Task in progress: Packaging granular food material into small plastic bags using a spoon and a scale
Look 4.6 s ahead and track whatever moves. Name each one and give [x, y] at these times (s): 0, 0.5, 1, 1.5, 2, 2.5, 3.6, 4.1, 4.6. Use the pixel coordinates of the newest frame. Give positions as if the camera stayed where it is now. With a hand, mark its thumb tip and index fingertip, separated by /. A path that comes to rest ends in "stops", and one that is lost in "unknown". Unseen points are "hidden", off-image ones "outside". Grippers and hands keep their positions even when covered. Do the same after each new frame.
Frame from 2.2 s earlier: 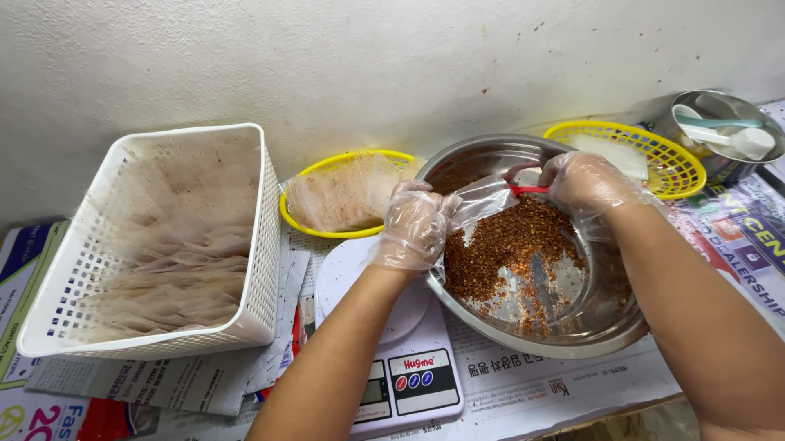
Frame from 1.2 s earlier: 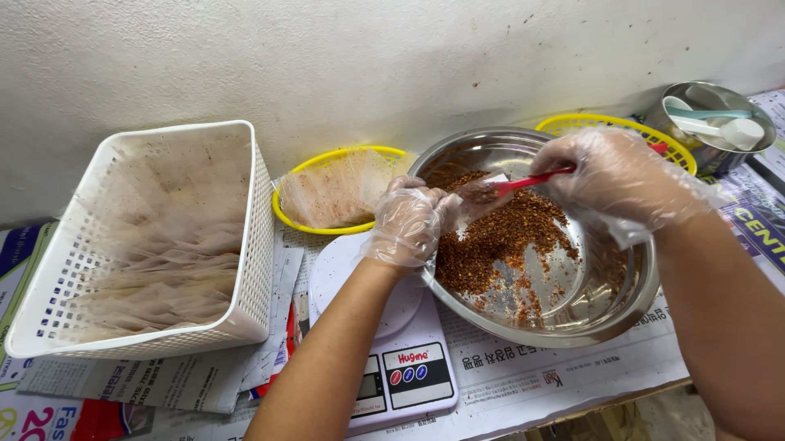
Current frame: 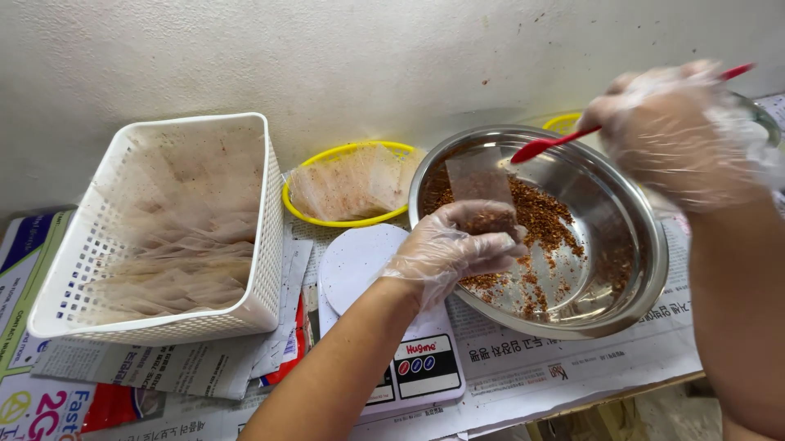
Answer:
red plastic spoon: [595, 127] [545, 211] stops
small clear plastic bag: [481, 194] [445, 194] [398, 233] [363, 284] [362, 280] [365, 281] [138, 149] [45, 197] [68, 210]
left hand: [507, 244]/[507, 210] [472, 227]/[473, 227] [426, 253]/[418, 243] [339, 255]/[329, 213] [390, 320]/[311, 227] [387, 325]/[329, 238] [357, 282]/[278, 225] [357, 282]/[302, 231] [359, 292]/[321, 239]
right hand: [601, 125]/[588, 130] [514, 193]/[509, 182] [408, 199]/[375, 168] [381, 244]/[352, 213] [380, 231]/[379, 215] [366, 240]/[388, 229] [264, 114]/[267, 134] [146, 154]/[128, 177] [148, 186]/[148, 191]

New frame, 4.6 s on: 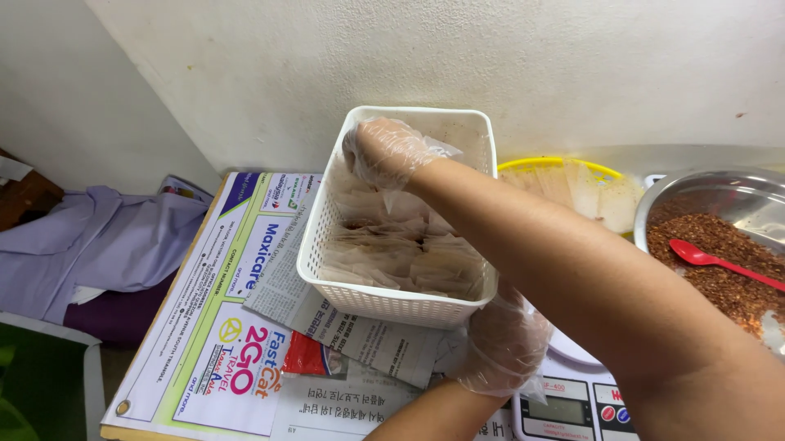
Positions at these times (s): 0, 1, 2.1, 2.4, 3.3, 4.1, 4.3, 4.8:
red plastic spoon: [738, 268] [738, 268] [738, 268] [738, 268] [738, 268] [712, 250] [780, 229] [711, 225]
small clear plastic bag: hidden [586, 200] [640, 181] [712, 218] [669, 219] [661, 210] [663, 209] [668, 210]
left hand: [541, 312]/[515, 249] [546, 298]/[520, 244] [550, 294]/[543, 247] [673, 269]/[609, 197] [634, 207]/[634, 222] [622, 205]/[620, 218] [621, 205]/[619, 216] [627, 207]/[627, 219]
right hand: [369, 166]/[371, 171] [593, 176]/[558, 171] [626, 147]/[632, 143] [703, 214]/[702, 208] [704, 198]/[712, 214] [761, 265]/[747, 261] outside [740, 226]/[716, 228]

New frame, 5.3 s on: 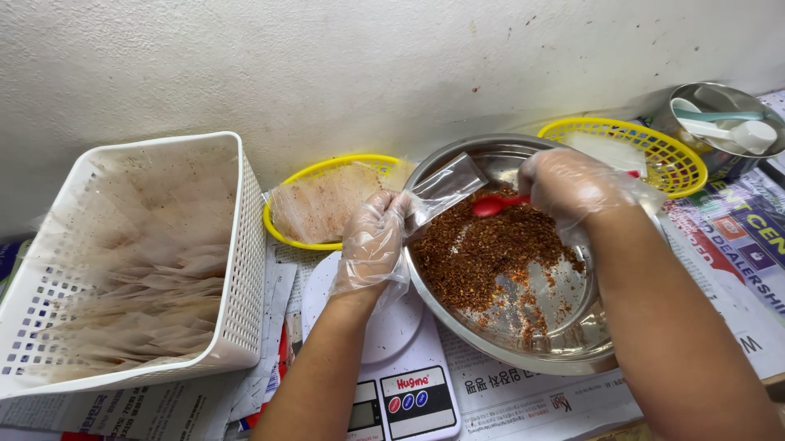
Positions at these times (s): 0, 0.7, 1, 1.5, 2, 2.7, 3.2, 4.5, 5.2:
red plastic spoon: [521, 200] [536, 190] [529, 192] [561, 160] [504, 171] [515, 148] [492, 248] stops
small clear plastic bag: [444, 190] [446, 188] [446, 190] [455, 198] [451, 198] [428, 180] [426, 181] [431, 169] [359, 292]
left hand: [408, 195]/[414, 207] [407, 194]/[413, 207] [407, 195]/[412, 208] [418, 204]/[427, 225] [423, 214]/[434, 197] [426, 225]/[420, 192] [454, 223]/[452, 189] [406, 237]/[410, 233] [299, 293]/[303, 264]
right hand: [535, 197]/[524, 207] [548, 196]/[536, 189] [543, 195]/[527, 195] [590, 170]/[567, 164] [517, 166]/[498, 167] [530, 139]/[525, 137] [475, 144]/[465, 156] [452, 141]/[451, 134] [377, 251]/[379, 229]

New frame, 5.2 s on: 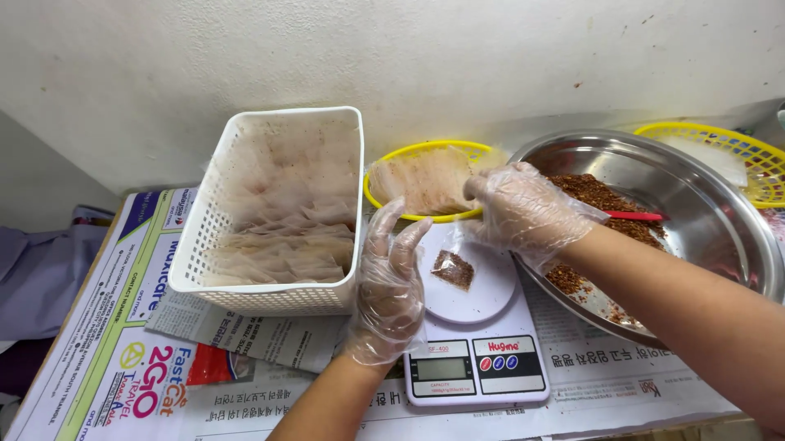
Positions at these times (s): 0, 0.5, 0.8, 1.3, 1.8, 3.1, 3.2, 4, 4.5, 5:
small clear plastic bag: [457, 255] [457, 258] [456, 259] [457, 249] [384, 118] [240, 173] [247, 179] hidden hidden hidden
left hand: [414, 246]/[425, 218] [445, 264]/[437, 252] [456, 283]/[434, 284] [453, 284]/[439, 272] [412, 242]/[411, 229] [226, 200]/[233, 185] [224, 179]/[227, 157] [265, 181]/[237, 138] [288, 141]/[233, 94] [489, 118]/[494, 113]
right hand: [470, 224]/[471, 205] [480, 216]/[482, 203] [455, 221]/[480, 213] [476, 232]/[484, 220] [407, 98]/[405, 105] [250, 157]/[236, 163] [255, 180]/[246, 169] [467, 157]/[465, 147] [614, 301]/[609, 256] [608, 301]/[608, 258]

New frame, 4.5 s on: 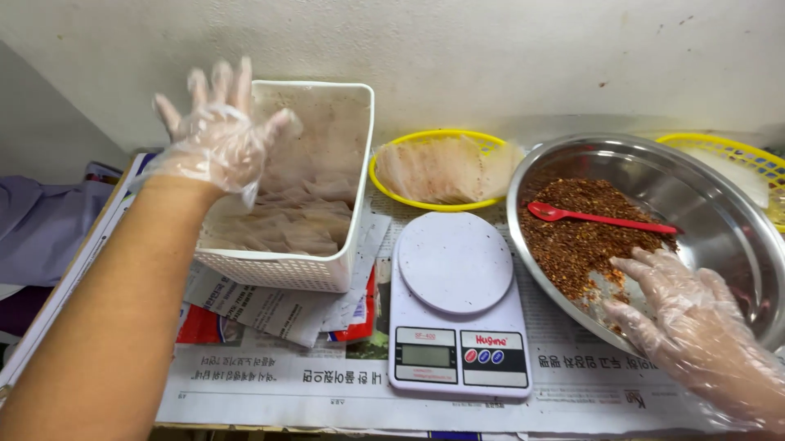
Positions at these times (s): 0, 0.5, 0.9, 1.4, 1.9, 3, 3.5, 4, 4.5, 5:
red plastic spoon: [601, 219] [601, 219] [601, 219] [601, 219] [601, 219] [601, 219] [601, 219] [586, 219] [664, 178] [633, 179]
small clear plastic bag: hidden hidden hidden [477, 124] [600, 177] [585, 199] [548, 187] [540, 208] stops
left hand: [297, 110]/[247, 58] [504, 105]/[510, 101] [513, 121]/[507, 118] [514, 118]/[500, 124] [599, 165]/[577, 183] [589, 203]/[572, 199] [525, 187]/[529, 198] [522, 221]/[525, 224] [515, 220]/[519, 229] [515, 218]/[522, 231]
right hand: [612, 309]/[613, 263] [606, 307]/[612, 264] [601, 309]/[610, 261] [599, 309]/[605, 268] [608, 232]/[634, 207] [605, 157]/[607, 180] [586, 188]/[584, 195] [594, 230]/[597, 217] [677, 169]/[670, 200] [654, 180]/[635, 178]

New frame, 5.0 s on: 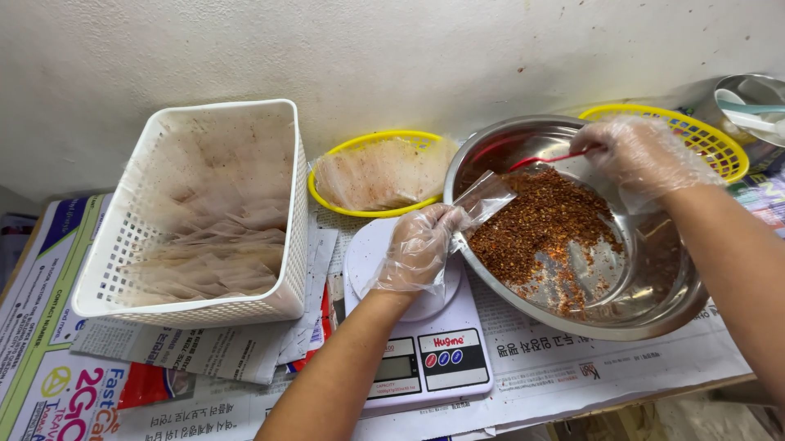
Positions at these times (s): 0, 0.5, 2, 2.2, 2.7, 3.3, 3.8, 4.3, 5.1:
red plastic spoon: [567, 157] [549, 192] [586, 175] [616, 158] [641, 160] [643, 124] [546, 187] hidden hidden
small clear plastic bag: [482, 200] [480, 202] [486, 192] [506, 179] [535, 185] [529, 192] [478, 178] [451, 192] [405, 240]
left hand: [459, 213]/[468, 225] [460, 212]/[465, 223] [465, 202]/[469, 209] [473, 190]/[480, 195] [503, 192]/[508, 179] [522, 242]/[538, 205] [487, 215]/[489, 188] [468, 216]/[459, 182] [370, 247]/[361, 205]
right hand: [584, 156]/[568, 156] [564, 185]/[552, 188] [598, 185]/[583, 179] [628, 165]/[610, 160] [643, 162]/[622, 162] [640, 89]/[628, 107] [557, 187]/[550, 177] [455, 193]/[452, 188] [411, 228]/[395, 197]

